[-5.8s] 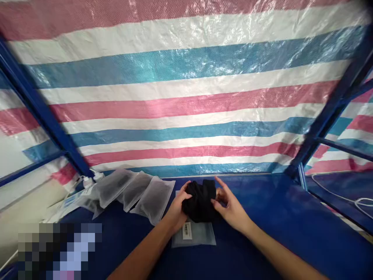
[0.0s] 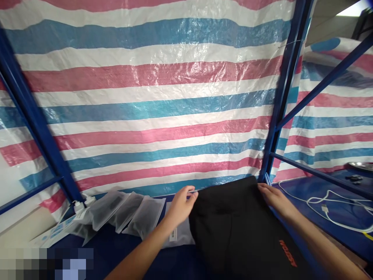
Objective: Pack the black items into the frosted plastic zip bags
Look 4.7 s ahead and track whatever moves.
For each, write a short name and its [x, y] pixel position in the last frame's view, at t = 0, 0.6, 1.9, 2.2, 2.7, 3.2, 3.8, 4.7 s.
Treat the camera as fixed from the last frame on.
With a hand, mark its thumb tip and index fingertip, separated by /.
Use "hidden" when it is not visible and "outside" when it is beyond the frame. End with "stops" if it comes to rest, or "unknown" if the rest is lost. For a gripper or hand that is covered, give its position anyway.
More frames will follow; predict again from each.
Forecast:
black shorts with red logo: [242, 229] [240, 220] [239, 223] [239, 224] [233, 228] [236, 230] [240, 227] [240, 227]
left hand: [199, 195]/[200, 193] [226, 252]/[232, 241] [228, 251]/[231, 249] [228, 253]/[234, 249] [207, 250]/[217, 247] [223, 274]/[219, 261] [220, 219]/[220, 208] [196, 229]/[193, 211]
right hand: [254, 186]/[253, 185] [245, 251]/[238, 248] [233, 236]/[219, 225] [231, 237]/[219, 230] [236, 253]/[221, 235] [235, 262]/[223, 255] outside/[212, 267] [189, 208]/[181, 207]

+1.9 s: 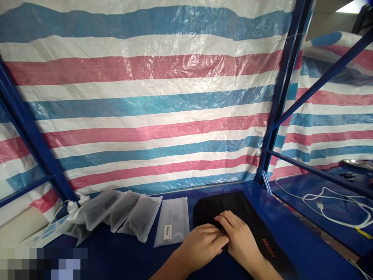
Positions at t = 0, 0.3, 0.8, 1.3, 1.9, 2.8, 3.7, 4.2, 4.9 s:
black shorts with red logo: [236, 222] [236, 223] [230, 227] [232, 228] [236, 224] stops
frosted zip bag with barcode: [173, 221] [173, 221] [173, 221] [173, 221] [173, 221] [168, 229] [167, 242] stops
second frosted zip bag: [142, 218] [142, 218] [142, 218] [142, 218] [142, 218] [142, 218] [166, 204] [177, 195] [178, 195]
left hand: [224, 250]/[227, 248] [224, 252]/[231, 248] [203, 248]/[214, 245] [219, 272]/[216, 259] [217, 217]/[217, 206] [192, 228]/[190, 210] [169, 209]/[178, 201] [163, 204]/[168, 203] [177, 207]/[177, 209]
right hand: [230, 234]/[215, 224] [227, 236]/[216, 229] [232, 251]/[218, 234] [231, 261]/[219, 254] outside/[208, 265] [186, 207]/[178, 205] [185, 209]/[181, 196] [196, 196]/[193, 196] [185, 207]/[179, 207]

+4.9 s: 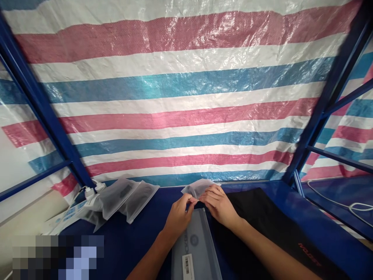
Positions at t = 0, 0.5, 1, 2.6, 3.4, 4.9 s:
second black shorts: hidden hidden [207, 194] [201, 216] [213, 189] [217, 186]
second frosted zip bag: [198, 190] [195, 185] [195, 190] [179, 203] [189, 193] hidden
left hand: [195, 202]/[194, 204] [177, 189]/[175, 186] [188, 197]/[186, 187] [169, 187]/[169, 182] [176, 194]/[178, 188] unknown
right hand: [204, 202]/[197, 202] [217, 187]/[213, 186] [205, 197]/[204, 183] [204, 211]/[200, 207] [218, 185]/[214, 183] [222, 182]/[217, 179]

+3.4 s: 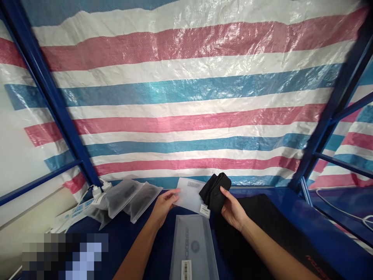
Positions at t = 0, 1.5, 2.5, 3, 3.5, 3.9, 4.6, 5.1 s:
second black shorts: [216, 193] [220, 190] [214, 192] [252, 207] [268, 248] [291, 240] [269, 236] [269, 236]
frosted zip bag with barcode: [193, 249] [193, 249] [193, 249] [193, 249] [193, 249] [193, 249] [193, 249] [165, 241]
second frosted zip bag: [192, 196] hidden [204, 252] [204, 252] [204, 252] [204, 252] [204, 252] [187, 241]
right hand: [221, 189]/[217, 186] [225, 186]/[220, 183] [226, 187]/[220, 186] [290, 204]/[278, 194] outside/[319, 266] outside/[359, 217] [272, 192]/[267, 186] [200, 190]/[198, 187]

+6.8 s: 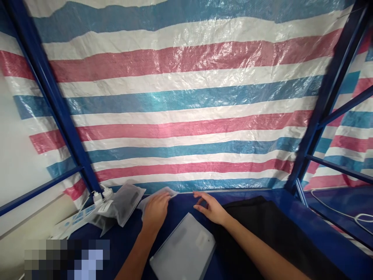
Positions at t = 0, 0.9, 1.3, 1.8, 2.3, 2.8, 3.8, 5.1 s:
third black shorts: hidden hidden hidden hidden [201, 197] [199, 204] [198, 205] [206, 194]
third frosted zip bag: [159, 198] [195, 195] [196, 194] [184, 193] [191, 193] [196, 202] [176, 201] [186, 207]
left hand: [166, 201]/[173, 198] [185, 206]/[188, 200] [188, 206]/[189, 204] [165, 195]/[164, 188] [181, 200]/[180, 192] [185, 200]/[190, 202] [169, 192]/[172, 191] [174, 199]/[174, 193]
right hand: [194, 209]/[191, 196] [194, 210]/[188, 208] [193, 208]/[189, 208] [204, 194]/[201, 194] [198, 200]/[197, 187] [200, 203]/[196, 200] [202, 203]/[198, 200] [209, 188]/[205, 190]

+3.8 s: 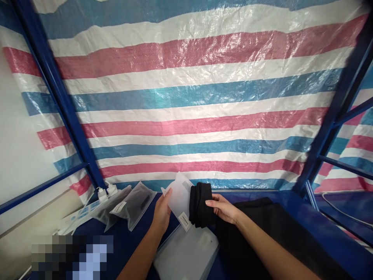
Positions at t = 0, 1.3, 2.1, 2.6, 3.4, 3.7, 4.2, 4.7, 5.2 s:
third black shorts: [202, 205] [210, 193] [211, 194] [220, 190] [204, 193] [202, 193] [202, 192] [251, 246] [265, 253]
third frosted zip bag: [180, 199] [189, 206] [186, 209] [183, 214] [191, 255] stops
left hand: [173, 190]/[175, 189] [177, 198]/[177, 191] [177, 196]/[179, 194] [174, 197]/[173, 193] [191, 202]/[192, 197] [189, 200]/[187, 190] [171, 187]/[182, 185] [223, 244]/[211, 205] [223, 240]/[233, 242]
right hand: [206, 202]/[202, 199] [213, 188]/[209, 189] [213, 189]/[210, 192] [225, 185]/[211, 185] [211, 189]/[213, 190] [211, 190]/[209, 188] [221, 183]/[212, 186] [288, 243]/[280, 214] [314, 276]/[292, 257]

